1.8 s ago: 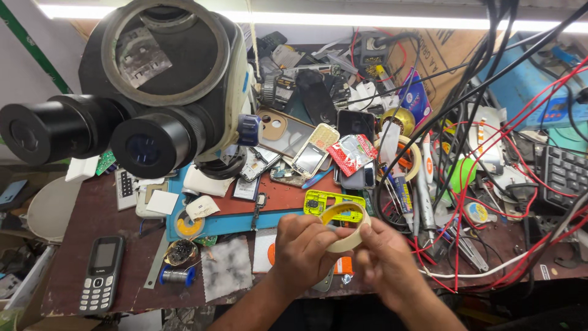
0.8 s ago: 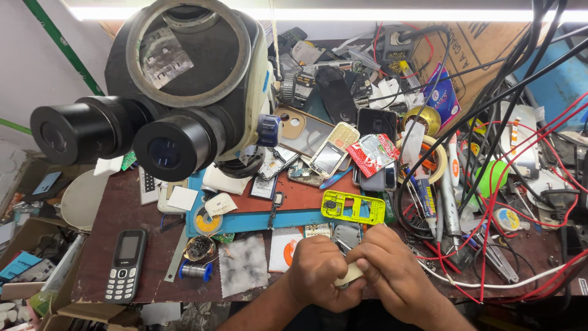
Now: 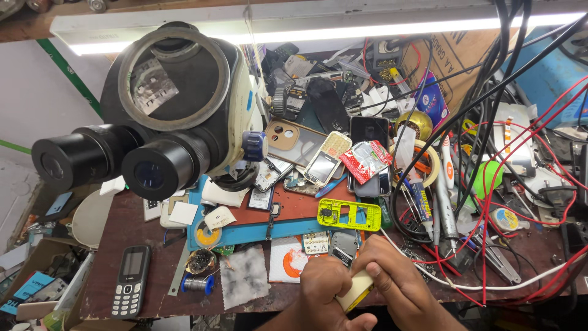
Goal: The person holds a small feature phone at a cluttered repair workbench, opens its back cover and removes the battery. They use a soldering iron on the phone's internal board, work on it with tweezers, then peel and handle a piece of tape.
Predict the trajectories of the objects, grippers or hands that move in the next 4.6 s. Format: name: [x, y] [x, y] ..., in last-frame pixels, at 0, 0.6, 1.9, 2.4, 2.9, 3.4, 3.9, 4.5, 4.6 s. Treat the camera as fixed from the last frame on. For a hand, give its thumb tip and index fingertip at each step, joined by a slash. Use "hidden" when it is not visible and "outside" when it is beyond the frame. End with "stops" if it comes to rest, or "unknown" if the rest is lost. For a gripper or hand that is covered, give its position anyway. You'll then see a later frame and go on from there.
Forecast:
masking tape roll with yellow core: [356, 290] [357, 291] [395, 281] [382, 285] [366, 258] [363, 237] stops
left hand: [377, 324]/[343, 291] [367, 324]/[342, 286] [377, 304]/[368, 271] [386, 292]/[368, 271] [358, 261]/[345, 257] [344, 241]/[337, 239] [362, 256]/[333, 241] [345, 244]/[331, 250] [341, 241]/[323, 247]
right hand: [369, 267]/[358, 276] [371, 264]/[359, 276] [407, 248]/[388, 259] [391, 236]/[374, 253] [382, 250]/[390, 224] [349, 270]/[359, 261] [355, 263]/[363, 257] [348, 265]/[357, 257] [348, 265]/[356, 257]

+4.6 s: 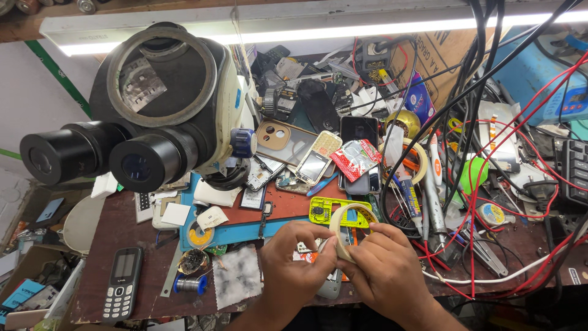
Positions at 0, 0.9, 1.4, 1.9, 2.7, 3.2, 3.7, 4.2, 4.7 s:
masking tape roll with yellow core: [355, 232] [425, 211] [447, 214] stops
small piece of masking tape: [329, 243] [329, 220] [372, 230] [366, 252] [364, 255] [360, 248] [367, 251] [363, 249] [364, 255]
left hand: [332, 239]/[314, 244] [291, 221]/[294, 201] [323, 243]/[326, 203] [356, 266]/[335, 214] [352, 261]/[328, 210] [343, 253]/[318, 217] [359, 260]/[355, 238] [354, 257]/[348, 247] [352, 264]/[348, 256]
right hand: [340, 262]/[348, 254] [405, 226]/[420, 239] [373, 248]/[380, 210] [373, 254]/[368, 247] [372, 264]/[374, 257] [370, 262]/[372, 257] [373, 261]/[365, 250] [372, 257]/[362, 249] [372, 278]/[359, 241]

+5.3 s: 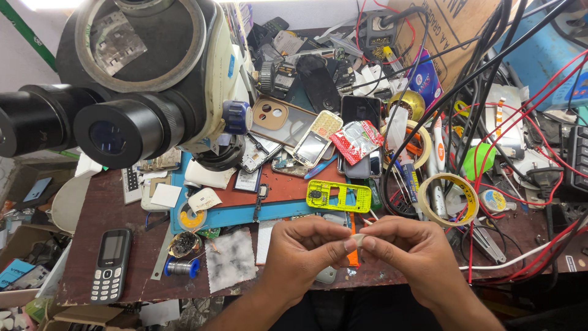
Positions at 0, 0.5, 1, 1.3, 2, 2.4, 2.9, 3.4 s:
small piece of masking tape: [357, 240] [366, 220] [364, 211] [369, 221] [357, 234] [353, 236] [357, 243] [360, 248]
black phone battery: hidden [331, 253] [338, 242] [354, 247] [326, 246] [325, 257] [329, 272] [338, 269]
left hand: [348, 245]/[347, 236] [338, 235]/[332, 226] [339, 255]/[334, 237] [347, 255]/[352, 242] [351, 246]/[351, 235] [347, 243]/[348, 241] [344, 246]/[344, 240] [344, 254]/[346, 246]
right hand: [370, 244]/[361, 237] [384, 226]/[379, 218] [382, 224]/[375, 211] [382, 241]/[375, 232] [374, 239]/[362, 229] [372, 242]/[363, 231] [372, 248]/[364, 237] [377, 252]/[368, 242]

